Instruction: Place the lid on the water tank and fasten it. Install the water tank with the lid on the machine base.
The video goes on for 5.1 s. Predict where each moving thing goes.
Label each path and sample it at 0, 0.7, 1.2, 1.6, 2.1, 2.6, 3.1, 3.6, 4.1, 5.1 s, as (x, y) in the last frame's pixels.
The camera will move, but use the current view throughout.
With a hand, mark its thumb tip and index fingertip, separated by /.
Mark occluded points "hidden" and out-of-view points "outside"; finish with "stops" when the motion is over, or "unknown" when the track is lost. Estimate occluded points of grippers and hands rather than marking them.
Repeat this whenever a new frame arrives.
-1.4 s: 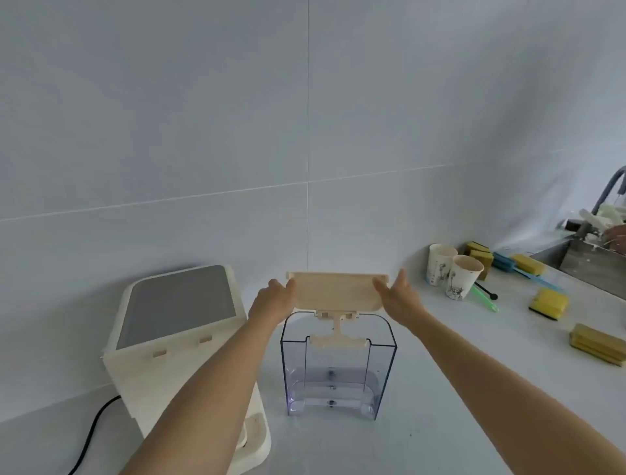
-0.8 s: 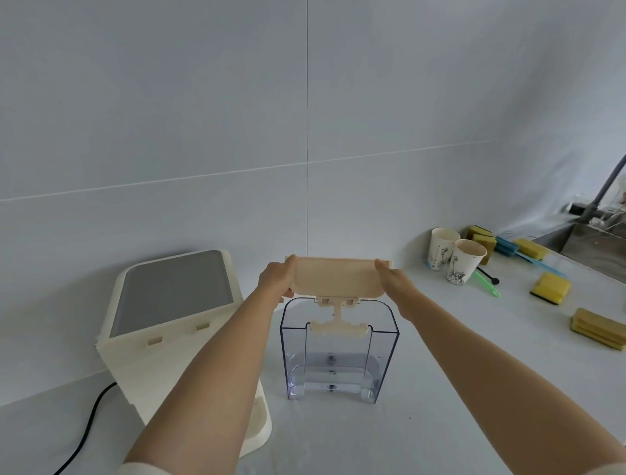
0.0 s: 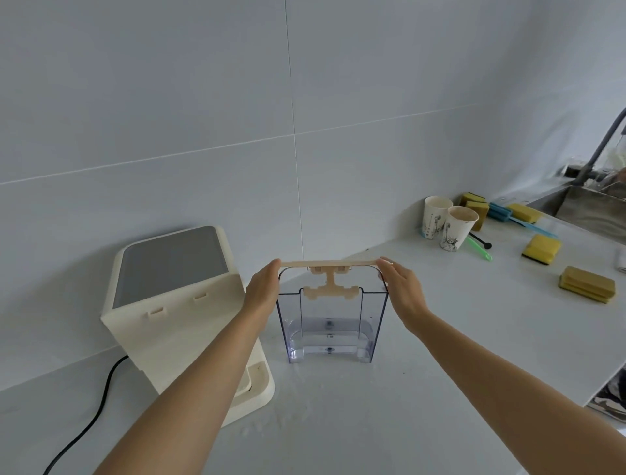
cream plastic tank lid: (329, 264) (331, 281) (330, 281) (325, 281) (323, 286) (328, 295) (322, 294) (323, 290) (326, 292) (321, 298)
clear plastic water tank: (331, 319) (331, 319) (332, 328) (329, 327) (324, 331) (330, 356) (319, 356) (326, 357) (326, 351) (325, 349)
left hand: (277, 261)/(281, 274) (277, 287)/(277, 293) (300, 291)/(285, 307) (294, 283)/(289, 300) (292, 270)/(290, 292) (315, 277)/(321, 271) (320, 275)/(312, 268) (348, 306)/(295, 294) (336, 329)/(302, 295) (287, 331)/(287, 278)
right hand: (378, 259)/(368, 268) (381, 291)/(375, 298) (351, 261)/(366, 252) (347, 269)/(359, 277) (344, 288)/(366, 298) (320, 308)/(343, 318) (329, 273)/(349, 291) (315, 253)/(329, 241) (319, 269)/(328, 250) (339, 290)/(365, 278)

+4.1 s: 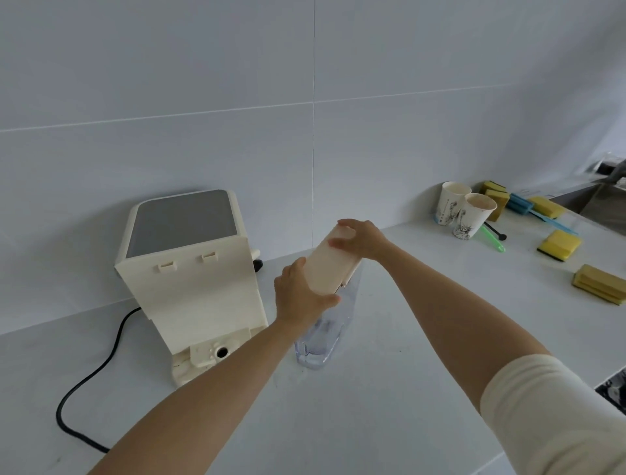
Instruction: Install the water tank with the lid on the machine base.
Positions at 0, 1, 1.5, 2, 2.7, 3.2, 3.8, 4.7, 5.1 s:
cream plastic tank lid: (332, 261) (326, 267) (329, 267) (329, 267) (305, 257) (220, 235) (175, 226) (187, 251) (193, 262)
clear plastic water tank: (327, 318) (326, 316) (324, 317) (325, 317) (307, 318) (232, 306) (190, 294) (199, 313) (203, 320)
left hand: (338, 296)/(308, 261) (291, 294)/(294, 245) (303, 304)/(285, 263) (310, 308)/(292, 274) (286, 308)/(272, 280) (199, 303)/(191, 270) (158, 292)/(148, 262) (169, 312)/(156, 279) (175, 319)/(159, 287)
right hand: (327, 239)/(338, 221) (345, 260)/(372, 251) (359, 287)/(378, 248) (347, 315)/(363, 275) (335, 309)/(343, 267) (263, 289)/(268, 245) (223, 279)/(220, 244) (225, 300)/(223, 260) (229, 310)/(224, 269)

